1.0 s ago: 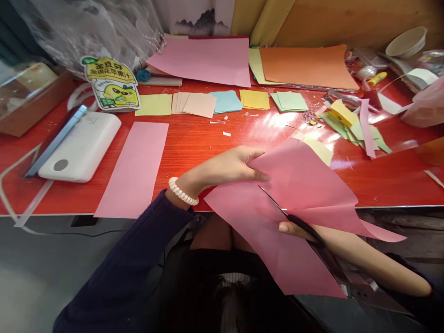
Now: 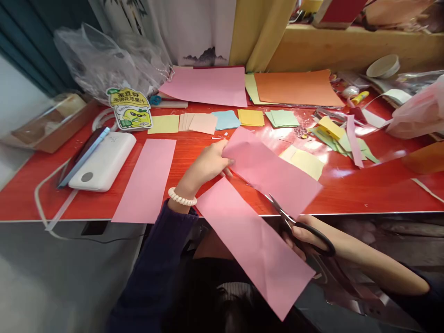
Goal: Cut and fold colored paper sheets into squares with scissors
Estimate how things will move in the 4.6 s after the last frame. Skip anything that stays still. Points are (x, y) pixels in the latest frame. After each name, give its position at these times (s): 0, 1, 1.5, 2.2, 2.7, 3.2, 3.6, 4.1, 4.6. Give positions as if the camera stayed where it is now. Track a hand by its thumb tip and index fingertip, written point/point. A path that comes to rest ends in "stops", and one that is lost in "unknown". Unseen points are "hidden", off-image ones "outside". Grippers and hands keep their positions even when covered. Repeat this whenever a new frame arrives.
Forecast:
black-handled scissors: hidden (225, 243) (263, 256) (301, 152) (306, 145) (266, 136) stops
pink paper sheet: (271, 172) (252, 161) (252, 161) (254, 163) (234, 163) (196, 143) (222, 166) (228, 170) (232, 173)
pink paper strip: (253, 245) (211, 234) (222, 259) hidden hidden hidden hidden hidden hidden

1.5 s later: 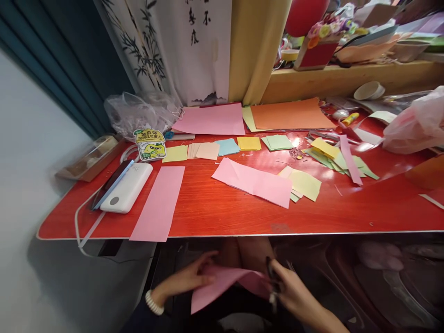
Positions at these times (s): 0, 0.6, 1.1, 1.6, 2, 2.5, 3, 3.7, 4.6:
black-handled scissors: (272, 282) (294, 174) (297, 167) (263, 159) (258, 161) stops
pink paper sheet: (253, 182) (255, 183) (235, 184) (201, 170) (225, 188) (231, 191) (234, 194) (234, 196) (241, 203)
left hand: (217, 278)/(224, 257) (229, 166)/(227, 171) (211, 166)/(204, 172) (169, 169)/(168, 161) (185, 195)/(184, 193) (200, 199)/(198, 202) (199, 201)/(195, 210) (200, 204)/(201, 201) (208, 206)/(206, 205)
right hand: (269, 282)/(269, 282) (282, 179)/(286, 179) (286, 174)/(291, 167) (261, 163)/(262, 156) (283, 191)/(262, 165) (288, 238)/(274, 184) (294, 219)/(285, 182) (276, 190)/(270, 187) (279, 194)/(278, 198)

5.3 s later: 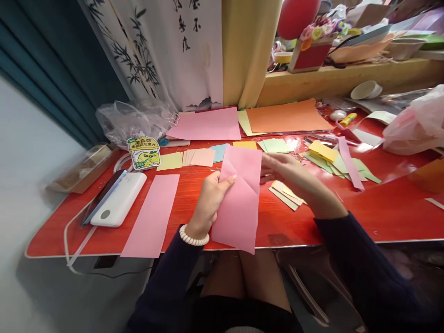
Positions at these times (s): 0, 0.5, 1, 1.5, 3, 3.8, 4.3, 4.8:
pink paper sheet: (238, 198) (252, 201) (251, 202) (244, 202) (245, 212) (242, 189) (240, 199) (238, 198)
left hand: (239, 175)/(239, 177) (244, 178)/(244, 184) (241, 179)/(235, 188) (237, 177)/(233, 189) (245, 211)/(241, 187) (205, 192)/(201, 179) (208, 200)/(203, 176) (208, 199)/(209, 189)
right hand: (256, 162)/(248, 168) (252, 173)/(256, 184) (258, 166)/(260, 177) (258, 170)/(249, 171) (242, 185)/(235, 182) (276, 186)/(272, 177) (273, 198)/(281, 172) (274, 195)/(272, 180)

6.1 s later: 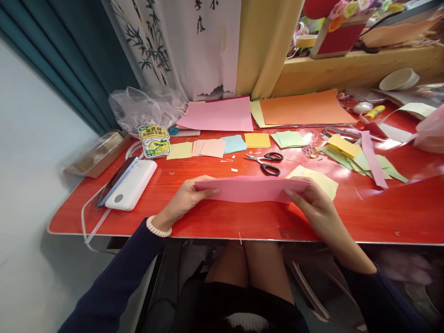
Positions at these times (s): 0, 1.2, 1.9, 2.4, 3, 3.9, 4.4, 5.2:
black-handled scissors: (266, 163) (266, 163) (266, 163) (262, 166) (272, 260) (270, 257) stops
pink paper sheet: (250, 190) (237, 199) (218, 199) (208, 192) (193, 184) (190, 181) (188, 183) (183, 182)
left hand: (219, 190)/(222, 186) (244, 210)/(247, 201) (231, 213)/(231, 214) (223, 213)/(224, 211) (220, 213)/(217, 214) (222, 219)/(220, 224) (221, 218)/(218, 223) (217, 220)/(216, 230)
right hand: (287, 190)/(284, 184) (252, 207)/(246, 210) (272, 164)/(267, 163) (266, 165)/(263, 161) (282, 283)/(246, 248) (271, 271)/(255, 263) (264, 267)/(262, 267) (269, 266)/(265, 277)

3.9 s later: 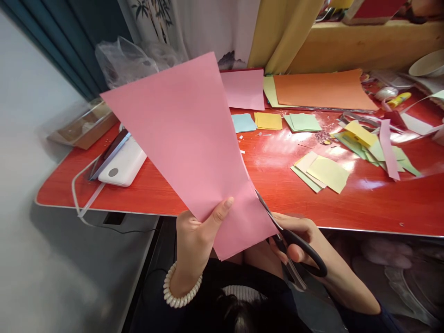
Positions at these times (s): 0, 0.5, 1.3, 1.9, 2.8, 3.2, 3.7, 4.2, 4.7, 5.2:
black-handled scissors: (286, 240) (281, 237) (281, 239) (275, 237) (272, 238) (270, 236) (270, 234) (271, 233) (275, 237) (278, 239)
pink paper sheet: (198, 155) (195, 157) (189, 156) (185, 156) (186, 160) (191, 165) (197, 169) (205, 181) (209, 188) (210, 190)
left hand: (232, 199)/(230, 205) (231, 199)/(226, 204) (226, 200)/(224, 211) (222, 204)/(218, 204) (222, 205)/(220, 208) (226, 204)/(223, 210) (227, 205)/(225, 209) (229, 206)/(228, 214) (229, 211)/(228, 213) (233, 214)/(234, 217)
right hand: (291, 255)/(263, 245) (280, 250)/(270, 250) (288, 250)/(273, 259) (281, 249)/(280, 259) (272, 249)/(276, 260) (266, 245)/(274, 257) (262, 244)/(255, 246) (261, 244)/(246, 233) (270, 246)/(255, 247) (269, 248)/(250, 244)

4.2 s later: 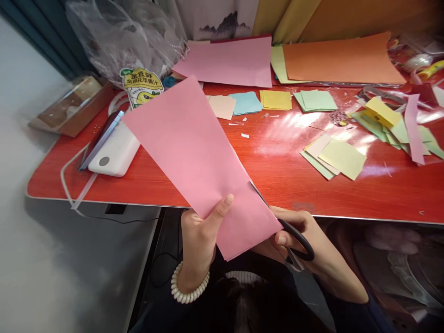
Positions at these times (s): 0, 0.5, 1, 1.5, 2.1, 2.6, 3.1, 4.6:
black-handled scissors: (282, 227) (286, 230) (289, 232) (286, 229) (289, 227) (289, 226) (286, 224) (290, 155)
pink paper sheet: (205, 168) (209, 176) (210, 179) (210, 177) (216, 178) (219, 184) (219, 189) (253, 214)
left hand: (232, 196)/(231, 204) (232, 201)/(231, 204) (237, 205)/(237, 207) (236, 208)/(235, 208) (240, 206)/(240, 206) (240, 209)/(241, 222) (244, 208)/(243, 208) (261, 224)/(260, 224)
right hand: (269, 237)/(251, 224) (280, 241)/(261, 240) (281, 245)/(255, 237) (280, 243)/(259, 237) (281, 238)/(266, 238) (276, 235)/(271, 239) (271, 242)/(260, 229) (265, 172)/(279, 158)

